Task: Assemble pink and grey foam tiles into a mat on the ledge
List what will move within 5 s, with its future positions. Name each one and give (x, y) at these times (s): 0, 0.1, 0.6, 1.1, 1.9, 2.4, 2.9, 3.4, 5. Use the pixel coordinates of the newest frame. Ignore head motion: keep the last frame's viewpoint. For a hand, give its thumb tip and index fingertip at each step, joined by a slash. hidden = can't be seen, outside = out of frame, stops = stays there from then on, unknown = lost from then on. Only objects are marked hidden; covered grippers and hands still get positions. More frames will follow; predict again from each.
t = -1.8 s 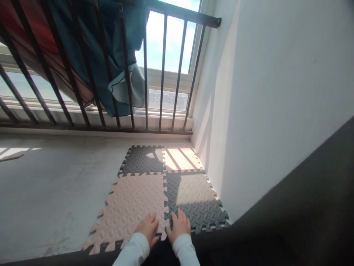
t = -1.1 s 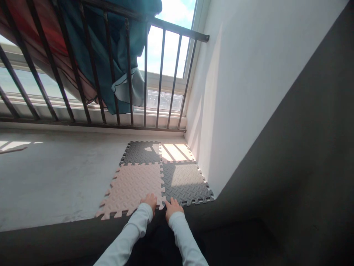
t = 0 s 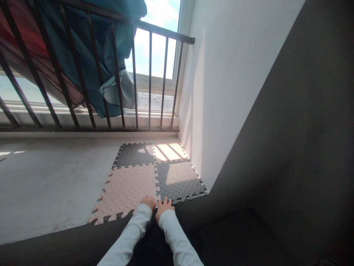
left hand: (150, 208)/(153, 201) (152, 207)/(153, 201) (154, 203)/(154, 202) (152, 203)/(151, 201) (152, 204)/(151, 201) (153, 203)/(154, 198) (152, 202)/(152, 200) (151, 196)/(149, 198) (149, 167)/(150, 165)

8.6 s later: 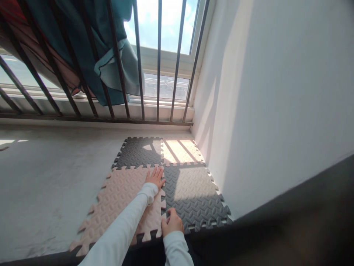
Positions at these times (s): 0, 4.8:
left hand: (164, 180)/(164, 170) (145, 248)/(149, 223)

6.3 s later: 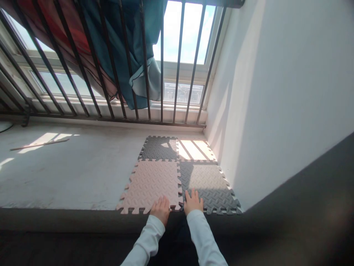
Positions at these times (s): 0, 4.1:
pink foam tile: (153, 185) (143, 154)
left hand: (167, 210)/(168, 200) (142, 148)/(140, 147)
right hand: (186, 203)/(185, 191) (182, 176)/(178, 160)

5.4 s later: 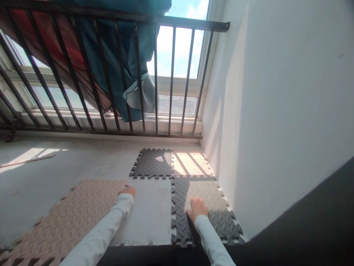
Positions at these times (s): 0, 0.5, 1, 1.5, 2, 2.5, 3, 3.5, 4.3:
pink foam tile: (75, 218) (120, 179) (120, 179) (120, 179) (120, 179) (120, 179) (120, 179) hidden hidden
grey foam tile: (153, 163) (153, 163) (153, 163) (154, 161) (138, 156) (116, 149) (75, 215) (72, 222) (68, 226)
left hand: (136, 193)/(137, 193) (168, 183)/(166, 173) (166, 176)/(166, 172) (167, 176)/(169, 176) unknown
right hand: (189, 212)/(191, 197) (180, 205)/(186, 180) (177, 195)/(183, 177) (180, 189)/(182, 177) (180, 187)/(183, 177) (181, 203)/(183, 176) (182, 199)/(189, 179) (171, 237)/(171, 222) (172, 257)/(171, 250)

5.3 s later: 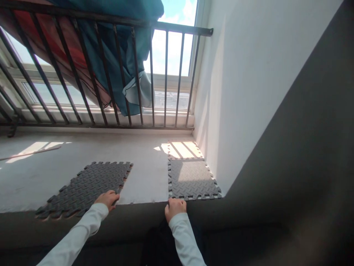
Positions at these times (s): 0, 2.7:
grey foam tile: (90, 188) (114, 178)

